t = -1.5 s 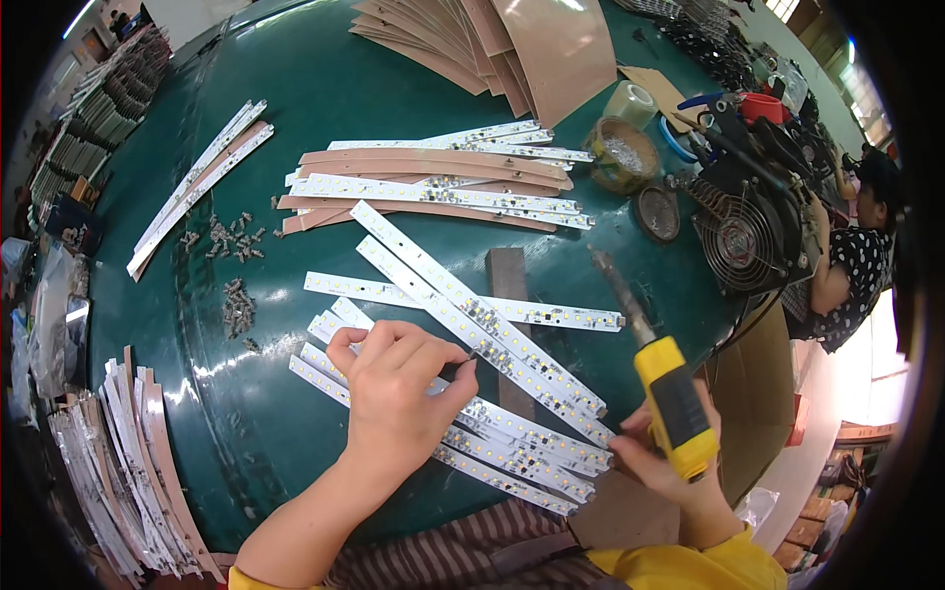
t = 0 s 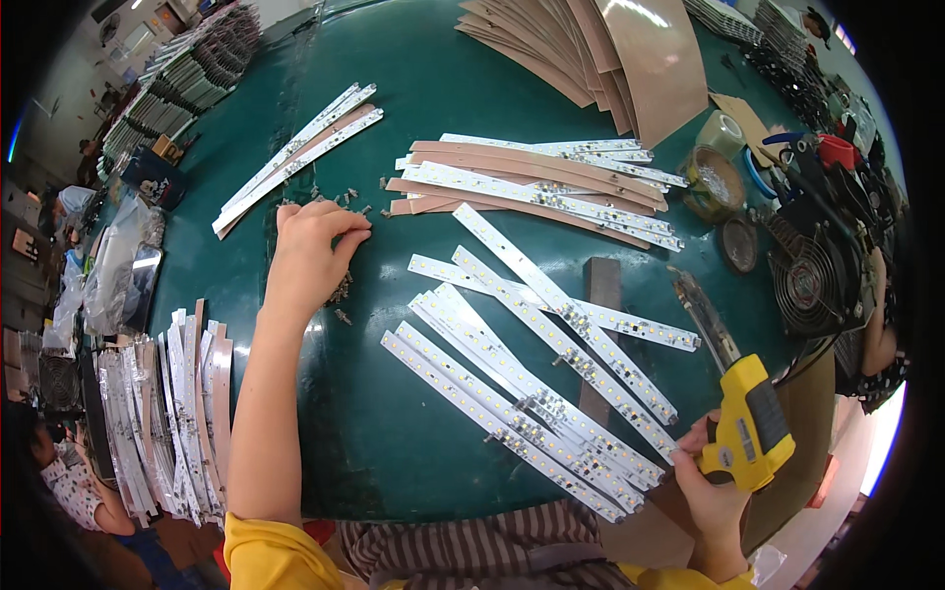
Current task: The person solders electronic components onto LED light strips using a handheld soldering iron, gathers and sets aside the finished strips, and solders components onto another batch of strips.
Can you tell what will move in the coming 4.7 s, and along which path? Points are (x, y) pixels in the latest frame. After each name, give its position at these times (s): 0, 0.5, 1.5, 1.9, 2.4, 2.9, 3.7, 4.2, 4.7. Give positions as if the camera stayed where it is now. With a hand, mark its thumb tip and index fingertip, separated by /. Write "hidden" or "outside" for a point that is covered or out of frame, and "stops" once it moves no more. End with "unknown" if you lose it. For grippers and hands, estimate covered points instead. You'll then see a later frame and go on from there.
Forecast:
yellow soldering gun: (747, 401) (756, 399) (671, 386) (678, 420) (678, 427) (675, 428) (667, 429) (697, 442) (696, 438)
white LED strip: (569, 351) (528, 424) stops
white LED strip: (569, 310) (569, 310) (566, 313) (570, 328) stops
small dark electronic component: hidden (377, 232) (556, 331) (558, 336) (559, 342) stops
left hand: (361, 232)/(359, 225) (363, 231)/(361, 231) (548, 345)/(545, 326) (549, 347)/(549, 331) (545, 354)/(552, 340) stops
right hand: (676, 458)/(714, 410) (671, 468)/(714, 417) (645, 423)/(687, 383) (654, 445)/(690, 411) (648, 455)/(687, 418) (647, 456)/(686, 419) (642, 459)/(680, 423) (667, 472)/(680, 448) (661, 470)/(675, 443)

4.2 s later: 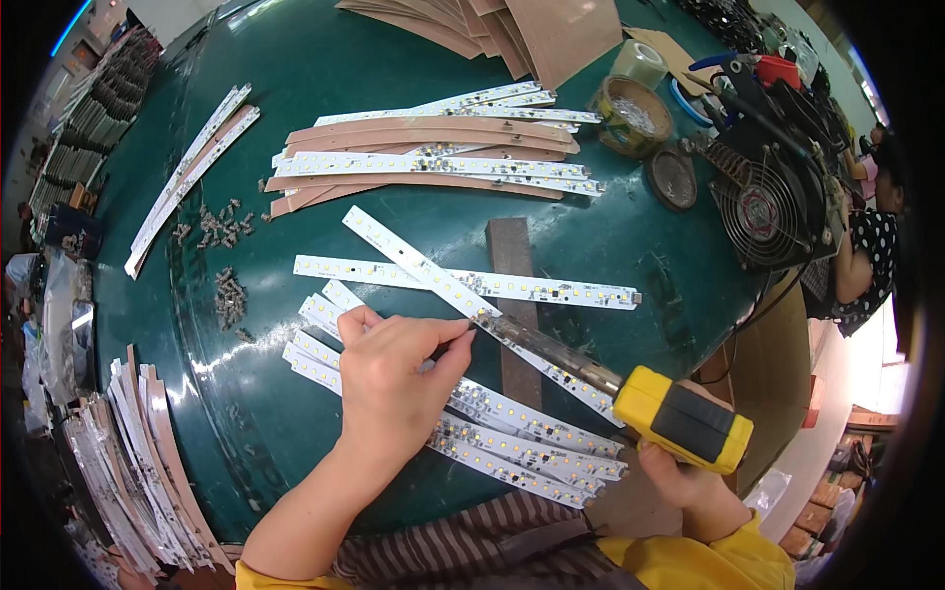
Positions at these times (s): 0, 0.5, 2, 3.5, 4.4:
yellow soldering gun: (660, 410) (658, 405) (669, 398) (707, 376) (650, 299)
white LED strip: (480, 310) (480, 310) (480, 310) (483, 339) (467, 371)
small dark electronic component: (471, 326) (479, 323) (480, 322) (480, 348) hidden
left hand: (464, 338)/(464, 326) (466, 334)/(465, 327) (469, 336)/(466, 329) (326, 304)/(317, 283) (283, 246)/(272, 247)
right hand: (630, 447)/(641, 420) (624, 445)/(635, 414) (631, 443)/(640, 413) (618, 440)/(639, 409) (625, 343)/(662, 299)

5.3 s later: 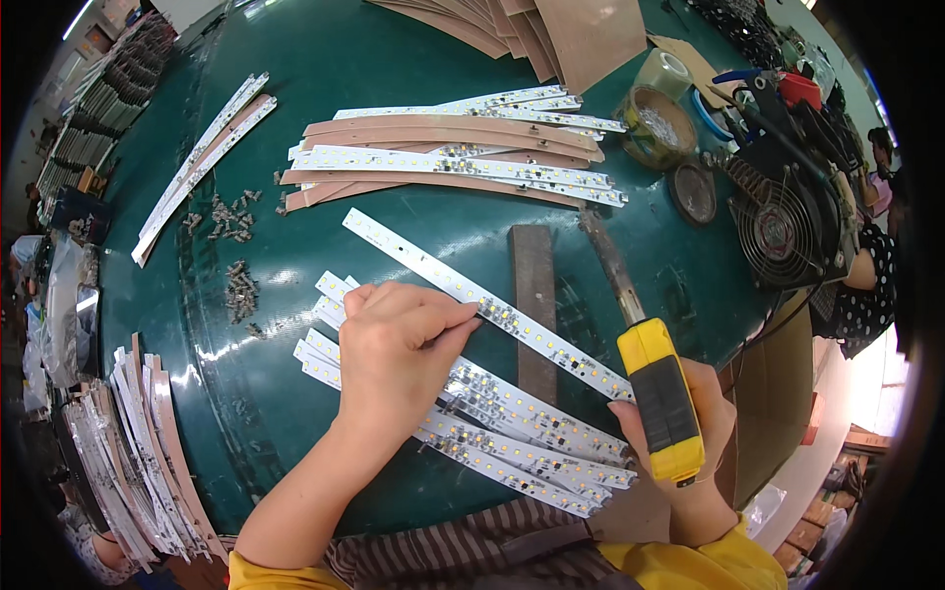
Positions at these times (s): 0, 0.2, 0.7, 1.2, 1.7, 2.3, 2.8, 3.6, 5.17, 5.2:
yellow soldering gun: (656, 375) (656, 374) (656, 374) (670, 387) (664, 394) (696, 386) (667, 385) (675, 371) (618, 466) (617, 469)
white LED strip: (493, 308) (496, 308) (498, 308) (499, 305) (499, 305) (499, 305) (499, 305) (498, 306) (410, 418) (415, 419)
left hand: (465, 322)/(467, 308) (462, 326)/(472, 314) (464, 326)/(464, 310) (466, 327)/(455, 298) (467, 328)/(465, 314) (467, 326)/(468, 316) (467, 326)/(466, 317) (460, 328)/(459, 316) (482, 433)/(491, 414) (485, 434)/(494, 416)
right hand: (620, 413)/(660, 364) (617, 414)/(658, 366) (622, 417)/(655, 368) (638, 437)/(641, 401) (634, 435)/(640, 401) (652, 433)/(653, 404) (638, 435)/(641, 398) (620, 424)/(660, 371) (549, 516)/(569, 490) (550, 515)/(568, 494)

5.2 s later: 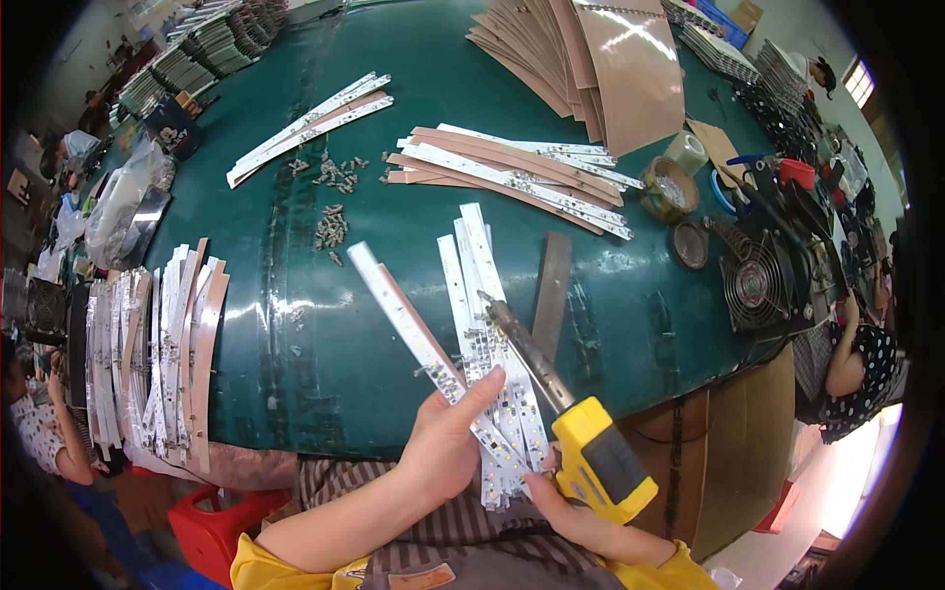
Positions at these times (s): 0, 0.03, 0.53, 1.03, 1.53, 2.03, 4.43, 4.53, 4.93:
yellow soldering gun: (594, 445) (592, 448) (715, 390) (730, 367) (735, 367) (737, 389) hidden hidden (738, 402)
white LED strip: (436, 363) (440, 364) (381, 325) hidden hidden hidden hidden hidden hidden
bunch of white LED strips: (490, 354) (490, 355) (406, 311) (318, 129) (317, 127) stops
bunch of white and tan LED strips: (517, 173) (517, 173) (517, 173) (517, 173) (517, 173) (517, 173) (503, 286) (489, 282) (502, 289)
left hand: (495, 375)/(502, 369) (497, 376)/(504, 371) (434, 328)/(438, 300) (323, 99)/(334, 100) (310, 110)/(325, 115) (388, 122)/(391, 114) (466, 316)/(493, 305) (459, 317)/(482, 305) (454, 324)/(480, 316)
right hand: (526, 481)/(548, 459) (527, 482)/(547, 462) (641, 419)/(677, 384) (674, 397)/(697, 369) (687, 396)/(706, 369) (685, 413)/(705, 387) unknown

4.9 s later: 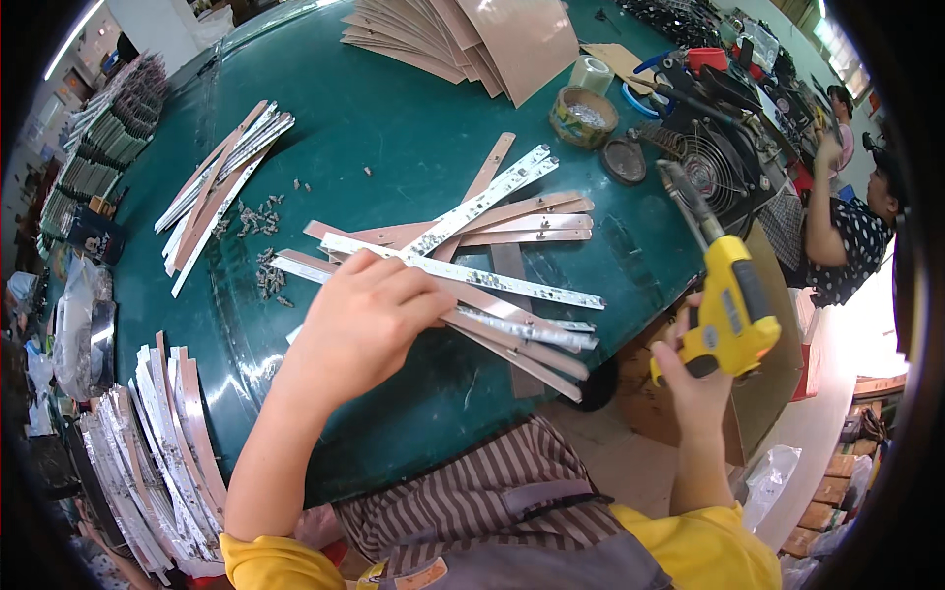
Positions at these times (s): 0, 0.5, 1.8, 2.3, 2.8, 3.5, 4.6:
yellow soldering gun: (729, 292) (686, 300) (633, 323) (681, 319) (686, 311) (699, 332) (675, 334)
bunch of white and tan LED strips: (455, 270) (462, 261) (459, 251) (450, 253) stops
white LED strip: hidden (448, 325) (442, 341) (465, 354) (470, 364) (459, 355) (459, 355)
white LED strip: hidden hidden (447, 308) (453, 310) (475, 346) (472, 338) (472, 338)
left hand: (420, 322)/(442, 305) (441, 322)/(448, 300) (407, 297)/(418, 276) (415, 340)/(427, 320) (427, 387)/(446, 362) (404, 371)/(414, 352) (266, 300)/(258, 296)
right hand: (652, 351)/(691, 294) (610, 355)/(644, 302) (567, 371)/(607, 331) (603, 368)/(638, 326) (626, 359)/(654, 316) (645, 376)/(659, 337) (630, 379)/(635, 338)

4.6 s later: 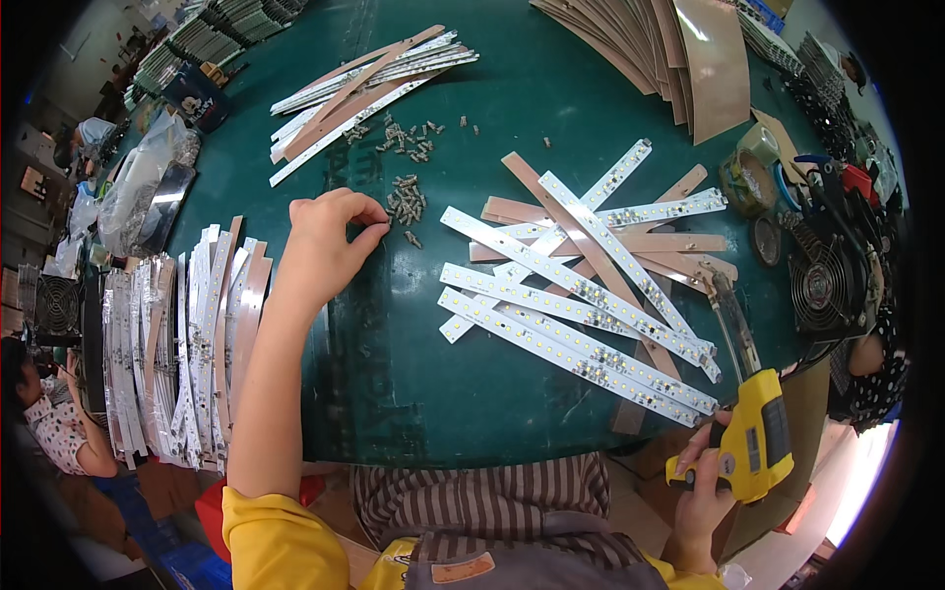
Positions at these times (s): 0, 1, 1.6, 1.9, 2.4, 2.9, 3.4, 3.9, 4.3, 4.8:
yellow soldering gun: (758, 422) (756, 422) (744, 443) (738, 448) (732, 449) (695, 476) (679, 481) (680, 482) (724, 468) (733, 443)
small dark electronic component: (390, 220) (385, 244) (566, 375) stops
left hand: (384, 227)/(376, 219) (379, 249)/(374, 245) (556, 386)/(559, 374) (556, 380)/(558, 369) (557, 382)/(559, 371) (551, 388)/(557, 373) (549, 388)/(556, 376) stops
right hand: (707, 447)/(722, 410) (704, 449)/(719, 414) (692, 465)/(705, 428) (682, 473)/(696, 435) (680, 475)/(693, 436) (652, 506)/(663, 481) (644, 504)/(658, 477) (640, 506)/(652, 483) (666, 493)/(681, 478) (676, 437)/(711, 413)

